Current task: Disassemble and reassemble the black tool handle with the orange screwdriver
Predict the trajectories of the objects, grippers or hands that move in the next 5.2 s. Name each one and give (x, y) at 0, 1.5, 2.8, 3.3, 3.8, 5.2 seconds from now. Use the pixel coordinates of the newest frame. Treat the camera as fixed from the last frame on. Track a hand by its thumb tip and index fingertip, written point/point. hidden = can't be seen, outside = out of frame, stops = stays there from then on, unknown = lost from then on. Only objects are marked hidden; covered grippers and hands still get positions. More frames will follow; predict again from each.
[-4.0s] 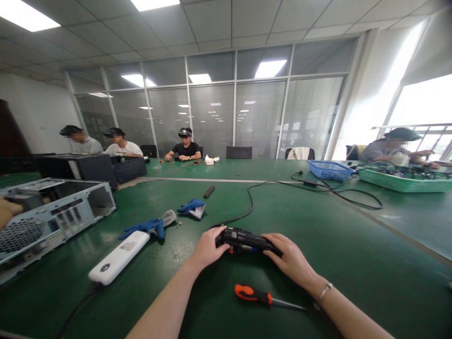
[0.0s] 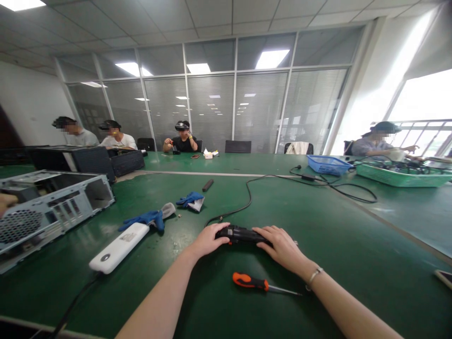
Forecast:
orange-handled screwdriver: (261, 284) (261, 284) (261, 284) (255, 283) (255, 240) (250, 243)
black corded electric tool body: (254, 239) (256, 241) (259, 243) (263, 249) (268, 248) (278, 248)
black handle cover shell: (247, 234) (250, 235) (253, 239) (255, 243) (245, 238) (241, 238)
left hand: (228, 241)/(231, 225) (232, 241)/(236, 226) (231, 244)/(235, 232) (233, 251)/(234, 236) (235, 249)/(237, 237) (236, 248)/(238, 236)
right hand: (259, 242)/(252, 230) (266, 244)/(261, 234) (263, 249)/(262, 239) (249, 293)/(244, 279) (254, 247)/(250, 231) (250, 249)/(242, 233)

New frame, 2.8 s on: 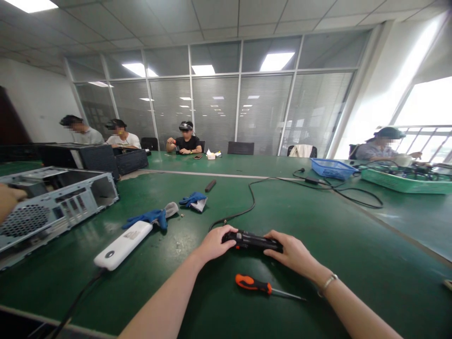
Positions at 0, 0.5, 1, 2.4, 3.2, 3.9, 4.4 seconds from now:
orange-handled screwdriver: (264, 287) (258, 285) (259, 242) (255, 245) (250, 247) (251, 250) (253, 250)
black corded electric tool body: (263, 245) (267, 251) (272, 250) (283, 251) stops
black handle cover shell: (256, 240) (259, 244) (249, 239) (245, 239) hidden hidden hidden
left hand: (234, 245)/(238, 233) (236, 252)/(238, 237) (238, 250)/(240, 237) (239, 249)/(242, 237) (241, 245)/(247, 235) stops
right hand: (267, 251)/(265, 241) (253, 294)/(248, 281) (259, 248)/(256, 232) (255, 250)/(247, 234) (254, 254)/(244, 241) (252, 255)/(246, 241) (255, 256)/(250, 240)

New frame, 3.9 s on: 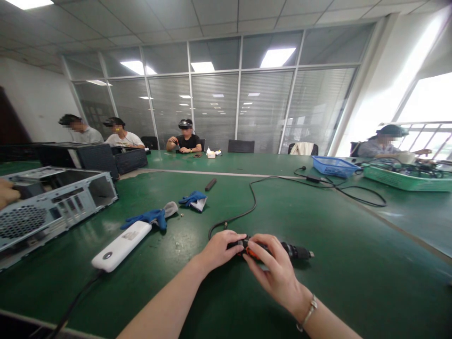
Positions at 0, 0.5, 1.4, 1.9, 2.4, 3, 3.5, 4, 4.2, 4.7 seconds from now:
orange-handled screwdriver: (252, 251) (254, 251) (253, 254) (256, 250) (269, 238) (271, 230) (272, 227) (271, 226) (264, 224) (261, 219)
black corded electric tool body: (286, 250) (286, 250) (284, 250) (285, 251) (268, 252) stops
left hand: (243, 247)/(248, 237) (244, 248)/(248, 238) (245, 243)/(249, 240) (245, 246)/(252, 244) (245, 256)/(249, 242) (248, 258)/(249, 245) stops
right hand: (253, 257)/(247, 243) (256, 257)/(251, 242) (256, 260)/(248, 245) (256, 256)/(251, 239) (268, 244)/(277, 228) (271, 234)/(285, 215) (273, 229)/(288, 209) (271, 228)/(284, 208) (264, 225)/(274, 204) (256, 218)/(262, 200)

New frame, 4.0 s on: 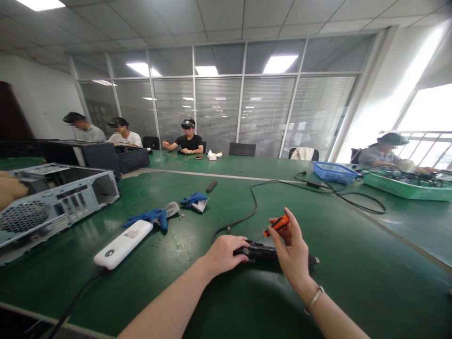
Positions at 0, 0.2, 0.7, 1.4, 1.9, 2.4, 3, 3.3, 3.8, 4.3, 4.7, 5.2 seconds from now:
orange-handled screwdriver: (271, 229) (264, 227) (261, 222) (263, 221) (261, 225) (260, 226) (260, 224) (260, 225) (260, 224) (262, 226) (250, 235) (248, 234)
black corded electric tool body: (269, 256) (267, 255) (267, 256) (265, 253) (264, 252) (264, 253) (263, 251) (263, 251) (263, 251) (272, 253) (282, 254) (282, 254)
left hand: (248, 262)/(251, 248) (248, 261)/(250, 247) (247, 262)/(250, 249) (246, 259)/(250, 246) (246, 258)/(251, 246) (246, 258)/(250, 246) (241, 254)/(244, 242) (238, 253)/(242, 242) (230, 248)/(233, 245) (236, 246)/(240, 247) stops
right hand: (272, 230)/(284, 211) (264, 227)/(275, 207) (257, 220)/(263, 202) (259, 226)/(268, 205) (258, 228)/(263, 209) (258, 229)/(263, 210) (260, 228)/(265, 208) (260, 228)/(264, 209) (259, 229)/(264, 208) (262, 233)/(269, 215) (251, 244)/(254, 228) (251, 243)/(250, 226)

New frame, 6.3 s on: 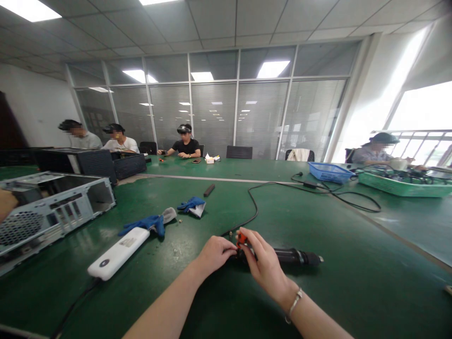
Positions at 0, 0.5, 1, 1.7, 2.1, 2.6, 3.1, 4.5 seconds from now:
orange-handled screwdriver: (242, 239) (241, 240) (239, 242) (242, 247) (242, 246) (241, 245) (240, 246) (241, 298)
right hand: (247, 248)/(239, 230) (246, 248)/(237, 231) (246, 252)/(236, 235) (244, 252)/(237, 237) (244, 252)/(238, 235) (242, 254)/(237, 236) (243, 253)/(237, 235) (250, 304)/(230, 290)

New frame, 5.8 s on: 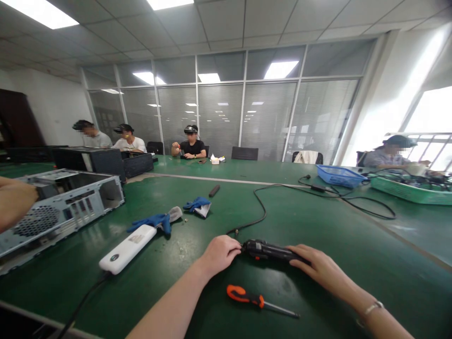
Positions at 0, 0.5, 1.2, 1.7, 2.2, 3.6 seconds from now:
black corded electric tool body: (282, 256) (326, 256) (385, 255) (399, 269) (399, 269) (374, 256)
black handle cover shell: (275, 250) (318, 244) (375, 235) (343, 244) (295, 235) (250, 259)
left hand: (241, 252)/(244, 250) (241, 253)/(244, 253) (239, 250)/(241, 252) (238, 249)/(241, 251) (239, 248)/(242, 248) (241, 263)/(241, 251)

